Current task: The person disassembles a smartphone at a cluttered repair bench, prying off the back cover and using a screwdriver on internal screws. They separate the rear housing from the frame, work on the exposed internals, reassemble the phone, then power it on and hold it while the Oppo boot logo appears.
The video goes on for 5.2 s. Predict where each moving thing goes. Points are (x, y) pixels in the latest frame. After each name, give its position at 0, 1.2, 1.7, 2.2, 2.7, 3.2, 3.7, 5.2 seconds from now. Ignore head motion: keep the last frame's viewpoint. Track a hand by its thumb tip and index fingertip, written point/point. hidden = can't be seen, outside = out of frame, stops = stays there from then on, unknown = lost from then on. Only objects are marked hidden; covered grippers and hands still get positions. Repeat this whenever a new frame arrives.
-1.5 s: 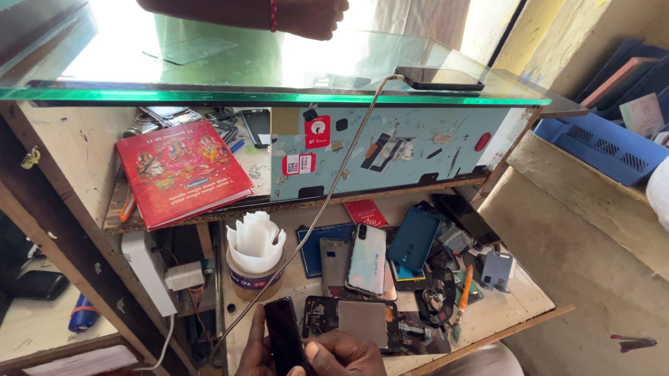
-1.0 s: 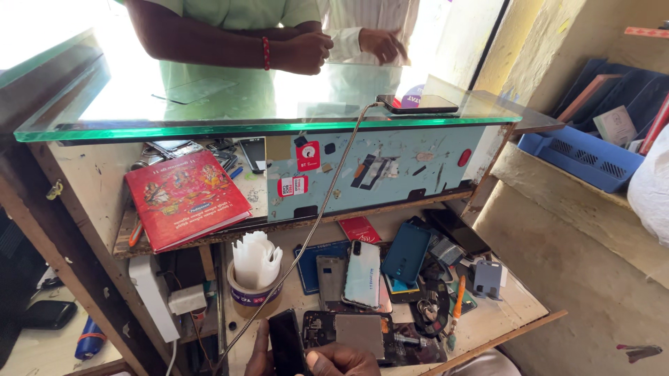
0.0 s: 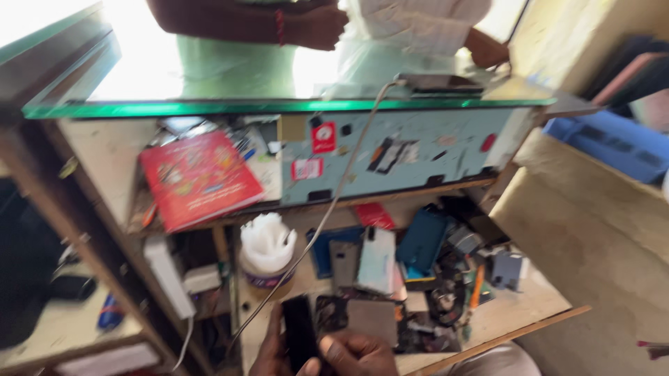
black Oppo smartphone: (300, 336) hidden hidden (308, 337) (308, 359) (323, 339) (336, 356) (350, 326)

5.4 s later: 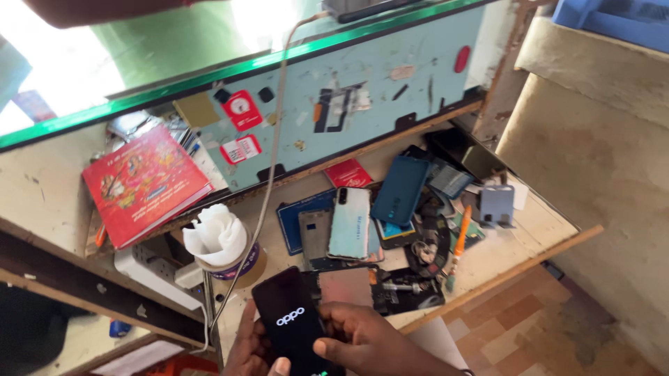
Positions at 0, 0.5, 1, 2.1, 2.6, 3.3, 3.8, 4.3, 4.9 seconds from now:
black Oppo smartphone: (295, 326) (309, 352) (308, 367) (274, 343) (246, 355) (284, 340) (310, 314) (301, 319) (309, 318)
braided charging cable: (270, 186) (270, 186) (270, 186) (270, 186) (270, 186) (278, 174) (181, 165) (230, 205) (302, 201)
left hand: (284, 354)/(253, 300) outside/(259, 316) (270, 373)/(260, 308) (263, 357)/(240, 302) (207, 374)/(230, 304) (207, 314)/(249, 270) (44, 295)/(9, 290) outside (208, 360)/(198, 358)
right hand: (315, 349)/(301, 331) outside/(341, 358) outside outside/(277, 345) outside/(245, 350) (294, 363)/(276, 326) (327, 325)/(315, 299) (318, 329)/(307, 302) (328, 330)/(312, 305)

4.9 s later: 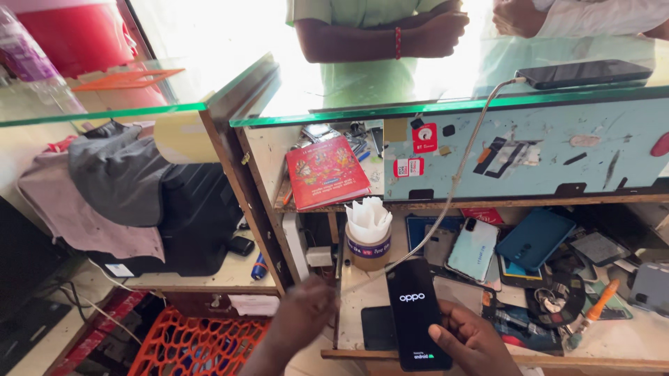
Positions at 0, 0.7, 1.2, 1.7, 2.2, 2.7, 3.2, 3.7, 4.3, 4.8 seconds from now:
black Oppo smartphone: (418, 313) (416, 307) (417, 307) (413, 305) (405, 268) (397, 291) (398, 302) (402, 313) (397, 328) (397, 312)
braided charging cable: (441, 217) (333, 146) (333, 143) (311, 147) stops
left hand: (336, 303)/(330, 299) (256, 154)/(241, 150) (272, 173)/(252, 156) (327, 232)/(313, 222) (400, 300)/(394, 258) (381, 314)/(384, 284) (391, 322)/(397, 298) (387, 329)/(390, 301) (376, 349)/(380, 320) (382, 331)/(381, 301)
right hand: (433, 328)/(422, 306) (430, 318)/(423, 294) (437, 320)/(428, 297) (430, 318)/(418, 298) (420, 279)/(412, 266) (410, 303)/(404, 286) (406, 318)/(401, 297) (409, 325)/(404, 301) (407, 344)/(399, 318) (406, 329)/(401, 306)

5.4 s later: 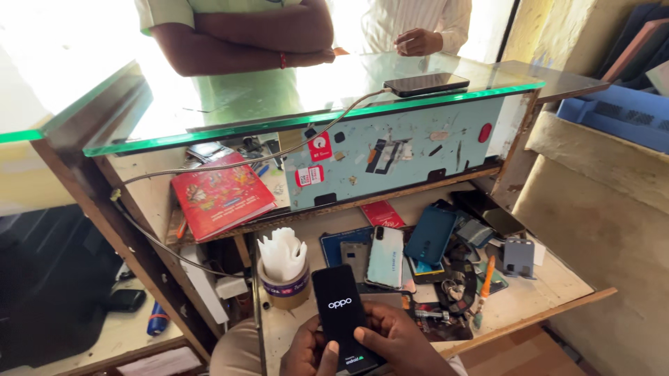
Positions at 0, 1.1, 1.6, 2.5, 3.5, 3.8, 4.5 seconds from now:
black Oppo smartphone: (344, 319) (342, 309) (339, 305) (342, 307) (346, 309) (356, 308) (355, 311)
left hand: (334, 342)/(325, 315) (337, 337)/(334, 307) (336, 332)/(332, 299) (336, 338)/(324, 310) (339, 337)/(328, 307) (350, 339)/(341, 311) (348, 341)/(333, 306)
right hand: (358, 333)/(344, 310) (414, 326)/(485, 225) (356, 329)/(382, 260) (354, 341)/(381, 272) (488, 264)/(510, 146) unknown

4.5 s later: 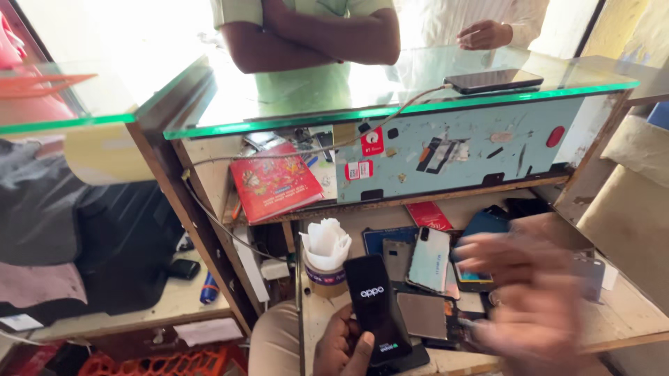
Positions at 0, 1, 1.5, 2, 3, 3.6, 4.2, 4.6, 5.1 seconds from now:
black Oppo smartphone: (377, 308) (377, 309) (377, 309) (395, 288) (363, 302) (371, 296) (371, 305) (372, 302) (376, 299)

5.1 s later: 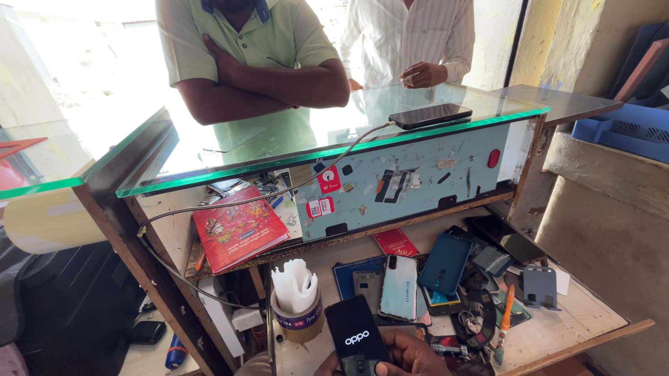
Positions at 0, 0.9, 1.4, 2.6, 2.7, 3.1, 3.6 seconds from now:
black Oppo smartphone: (358, 341) (359, 342) (366, 364) (364, 360) (365, 359) stops
left hand: (363, 369)/(359, 340) (363, 370)/(361, 342) outside/(345, 360) outside/(344, 352) outside/(344, 350) outside/(346, 342) outside/(343, 342)
right hand: (374, 355)/(360, 332) (371, 358)/(360, 336) outside/(370, 352) (380, 372)/(368, 350) (379, 370)/(368, 351) (383, 371)/(371, 348) (383, 368)/(370, 345)

